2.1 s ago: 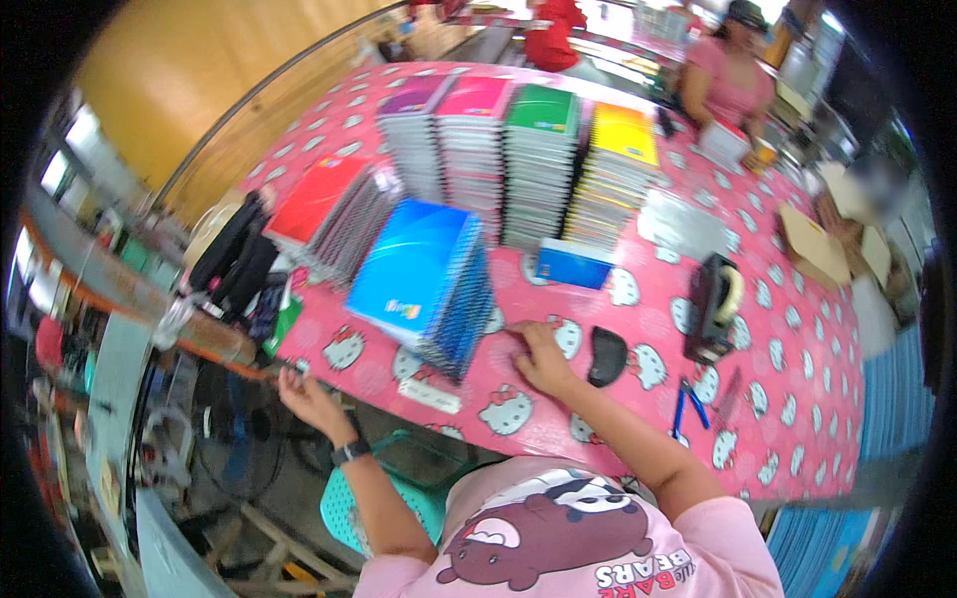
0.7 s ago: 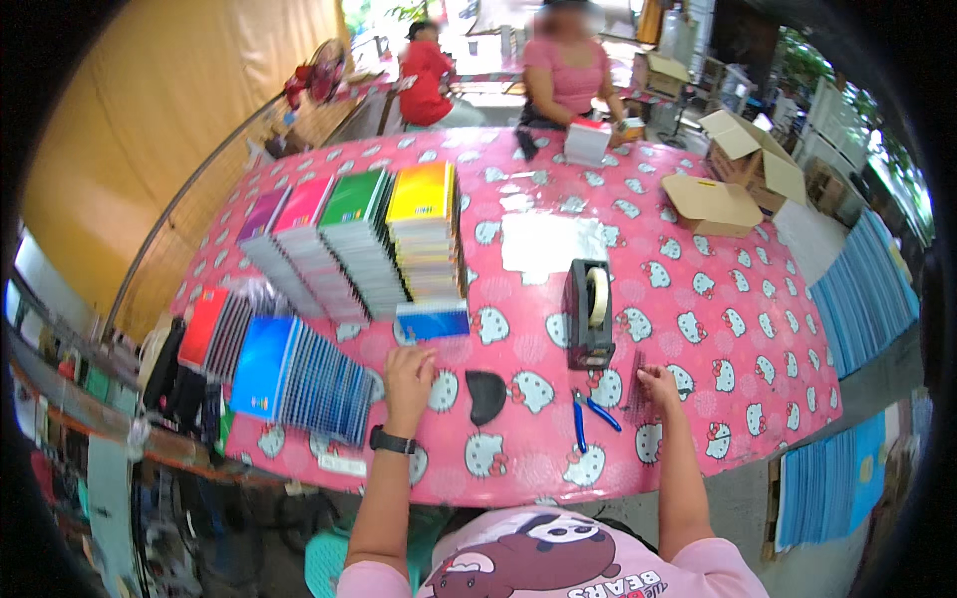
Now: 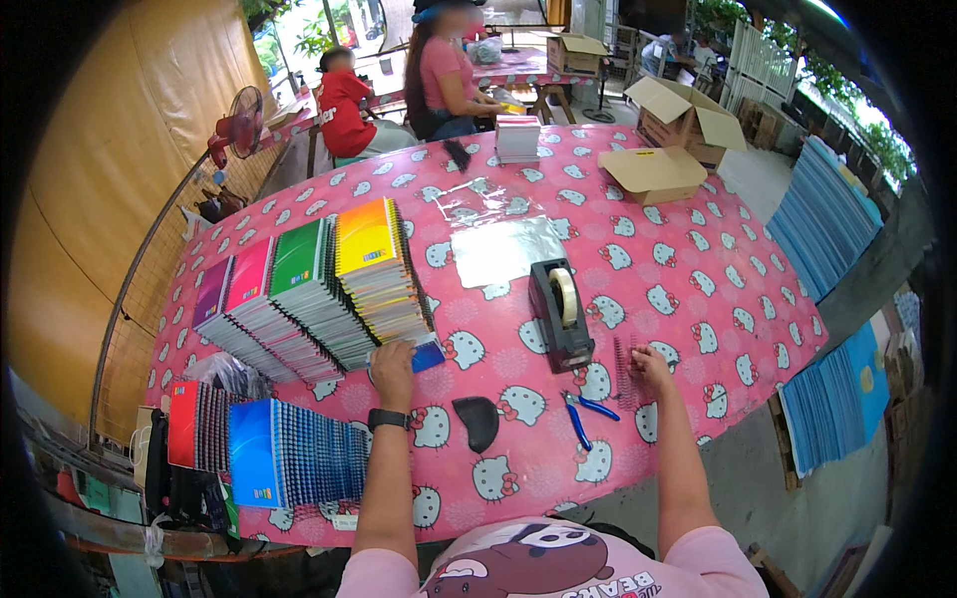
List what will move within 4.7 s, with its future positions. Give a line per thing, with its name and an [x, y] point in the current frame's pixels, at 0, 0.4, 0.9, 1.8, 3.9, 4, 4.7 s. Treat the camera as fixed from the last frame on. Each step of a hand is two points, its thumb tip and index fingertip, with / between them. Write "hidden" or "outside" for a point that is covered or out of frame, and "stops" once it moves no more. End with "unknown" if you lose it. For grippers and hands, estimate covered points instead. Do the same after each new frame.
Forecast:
blue notebook: [417, 357] [420, 420] [462, 460] [480, 449] [491, 469] stops
black curved pad: [477, 422] [477, 422] [498, 369] [501, 367] [513, 411] [523, 425] [516, 438]
black spiral binding coil: [630, 374] hidden hidden [532, 442] [533, 473] [536, 469] [522, 472]
left hand: [412, 352]/[412, 345] [403, 425]/[399, 416] [452, 467]/[452, 457] [503, 454]/[500, 442] [511, 463]/[497, 451] [504, 468]/[490, 457] [500, 467]/[484, 434]
right hand: [633, 350]/[630, 349] [595, 372]/[593, 351] [496, 397]/[496, 381] [524, 442]/[519, 434] [512, 408]/[502, 399] [533, 432]/[513, 425] [517, 456]/[506, 443]

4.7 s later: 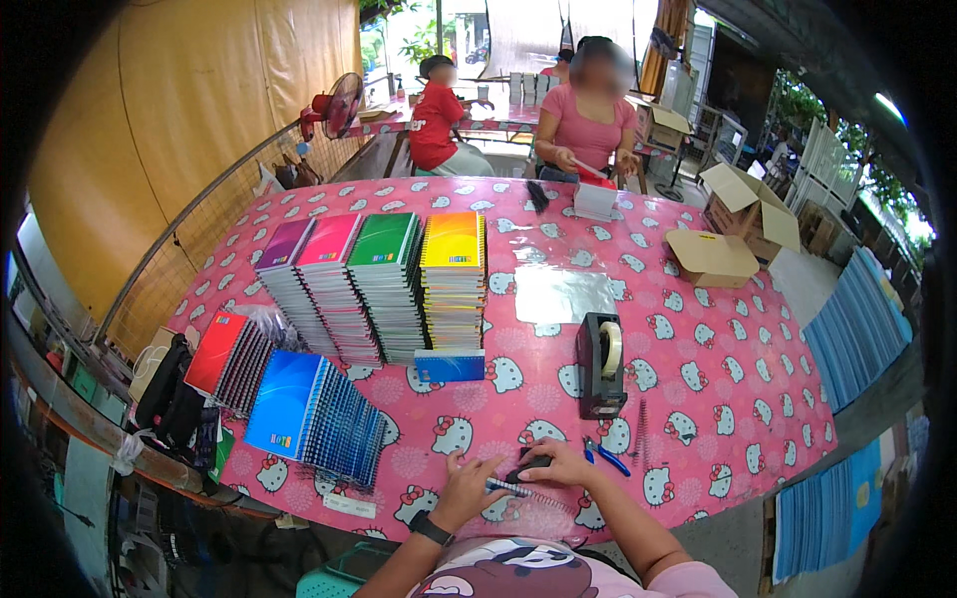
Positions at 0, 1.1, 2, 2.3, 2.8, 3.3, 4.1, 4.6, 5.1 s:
blue notebook: [499, 486] [495, 479] [469, 481] [464, 474] [468, 476] [476, 477] [468, 481] [478, 492] [225, 388]
black curved pad: [531, 468] [530, 428] stops
black spiral binding coil: [534, 496] [510, 474] [525, 483] [522, 472] hidden hidden hidden hidden [208, 361]
left hand: [507, 492]/[502, 457] [468, 475]/[466, 461] [469, 484]/[471, 474] [463, 477]/[464, 469] [460, 475]/[460, 467] [464, 469]/[462, 460] [457, 471]/[454, 466] [471, 485]/[458, 450] [175, 414]/[148, 381]
right hand: [526, 485]/[518, 472] [521, 442]/[531, 409] [472, 506]/[482, 455] [465, 494]/[469, 457] [466, 475]/[465, 464] [468, 469]/[470, 456] [460, 468]/[464, 461] [465, 470]/[466, 463] [538, 419]/[541, 389]

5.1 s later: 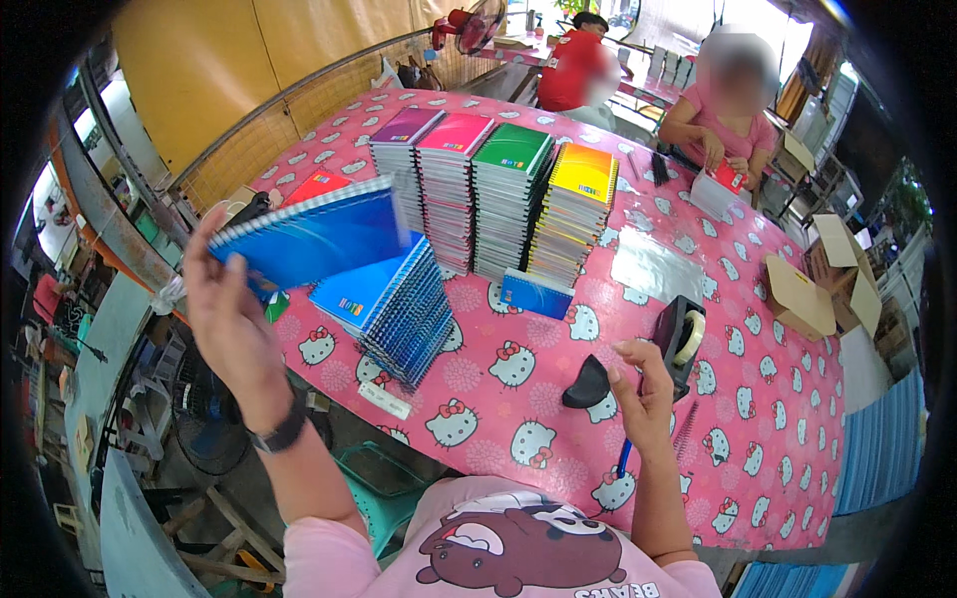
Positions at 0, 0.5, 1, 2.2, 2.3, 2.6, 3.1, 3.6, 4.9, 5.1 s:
blue notebook: [311, 236] [380, 275] [379, 285] [373, 270] stops
blue notebook: [535, 296] [535, 296] [535, 296] [504, 392] [502, 392] [517, 394] [520, 398] [521, 399] [520, 414] [521, 416]
black spiral binding coil: [302, 205] hidden hidden [401, 285] stops
black spiral binding coil: [685, 431] [685, 431] [685, 431] [685, 431] [685, 431] [685, 431] [685, 431] [685, 431] [678, 414] [654, 421]
left hand: [248, 245]/[227, 208] [429, 255]/[428, 229] [423, 267]/[429, 255] [526, 391]/[539, 329] [526, 394]/[537, 339] [507, 400]/[504, 366] [538, 408]/[544, 388] [541, 411]/[547, 401] [539, 427]/[542, 418] [545, 429]/[544, 419]
right hand: [614, 371]/[626, 343] [615, 399]/[616, 389] [574, 349]/[574, 341] [526, 397]/[520, 388] [525, 397]/[519, 389] [531, 403]/[533, 394] [563, 387]/[566, 379] [682, 448]/[707, 443] [674, 413]/[681, 391] [594, 422]/[589, 399]

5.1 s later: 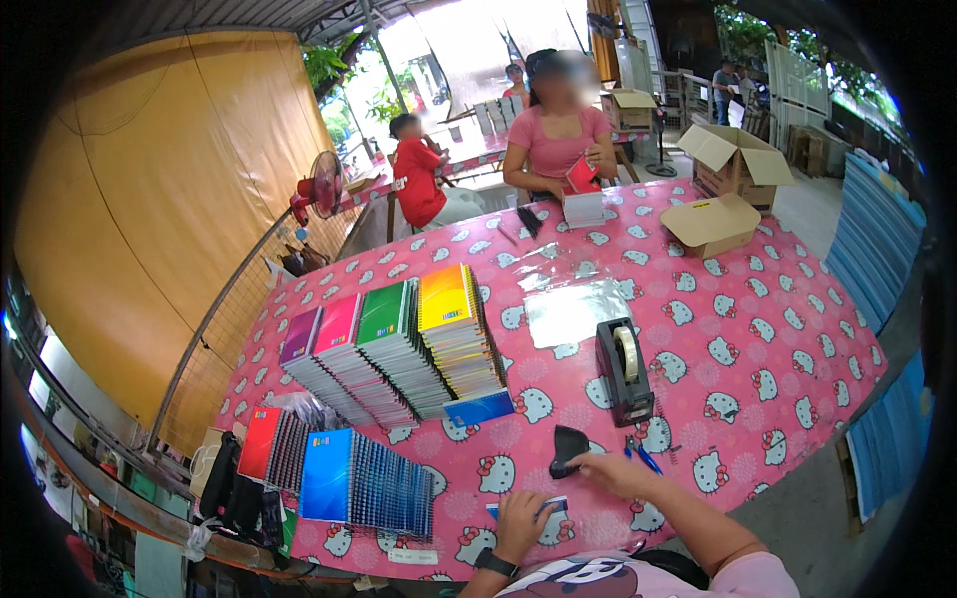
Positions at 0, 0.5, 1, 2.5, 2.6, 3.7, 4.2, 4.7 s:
black spiral binding coil: [644, 438] [593, 494] [585, 503] hidden hidden [594, 500] [595, 505] [586, 489]
left hand: [554, 506]/[548, 499] [555, 509]/[549, 501] [554, 510]/[549, 501] [548, 514]/[537, 509] [545, 518]/[535, 511] [538, 522]/[527, 508] [531, 518]/[514, 493] [529, 525]/[512, 507]
right hand: [591, 475]/[574, 460] [568, 498]/[562, 490] [568, 508]/[562, 497] [557, 534]/[552, 501] [548, 520]/[544, 481] [541, 529]/[536, 502] [532, 528]/[521, 509] [535, 519]/[521, 507]

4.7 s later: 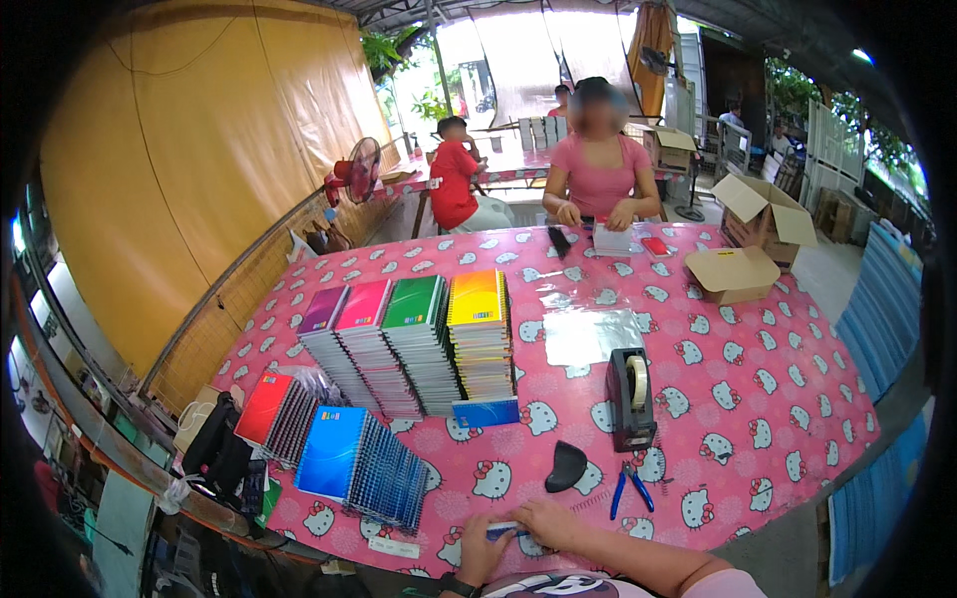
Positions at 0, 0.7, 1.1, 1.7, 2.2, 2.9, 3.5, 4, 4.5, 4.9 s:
blue notebook: [504, 529] [527, 524] [527, 522] [526, 526] [528, 523] [530, 526] [515, 528] [521, 530] [510, 520] [509, 520]
black spiral binding coil: [577, 505] [593, 493] [591, 494] [591, 506] [592, 504] [592, 514] [578, 504] [587, 515] [575, 515] [573, 513]
left hand: [513, 535]/[500, 514] [522, 525]/[518, 514] [524, 526]/[518, 514] [532, 525]/[524, 515] [532, 528]/[524, 516] [529, 536]/[524, 524] [523, 533]/[518, 511] [521, 535]/[518, 507] [515, 523]/[507, 513] [516, 523]/[510, 516]
right hand: [521, 530]/[509, 516] [543, 525]/[533, 512] [541, 521]/[531, 511] [542, 527]/[535, 515] [545, 527]/[540, 517] [546, 542]/[532, 518] [534, 538]/[530, 515] [533, 529]/[528, 511] [531, 530]/[522, 515] [519, 543]/[521, 502]

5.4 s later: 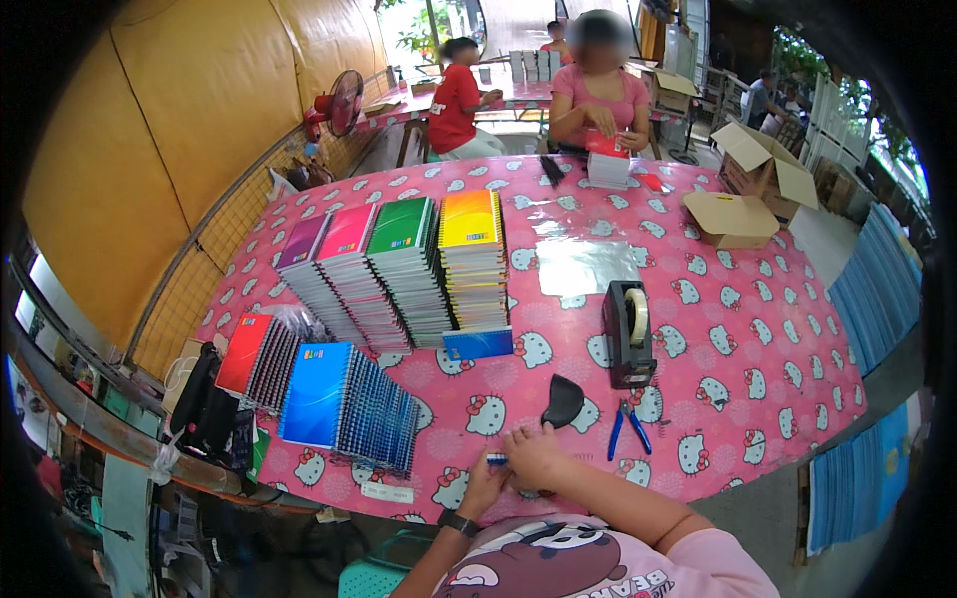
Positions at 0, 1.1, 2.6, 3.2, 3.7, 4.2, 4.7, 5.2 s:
blue notebook: [504, 460] [518, 453] [321, 389] [315, 392] stops
blue notebook: [478, 344] [478, 344] [478, 344] [478, 344] [478, 344] [478, 344] [490, 369] [485, 441]
black spiral binding coil: [565, 456] [518, 434] [356, 387] [344, 394] stops
left hand: [508, 462]/[504, 454] [503, 439]/[502, 428] [294, 410]/[271, 408] [270, 416]/[280, 396] [249, 446]/[240, 424] [480, 459]/[484, 435] [477, 403]/[445, 383] [473, 450]/[462, 442]
right hand: [513, 479]/[511, 435] [519, 439]/[516, 423] [432, 356]/[432, 317] [333, 342]/[334, 338] [411, 316]/[415, 277] [542, 320]/[544, 306] [518, 371]/[523, 364] [625, 361]/[634, 319]

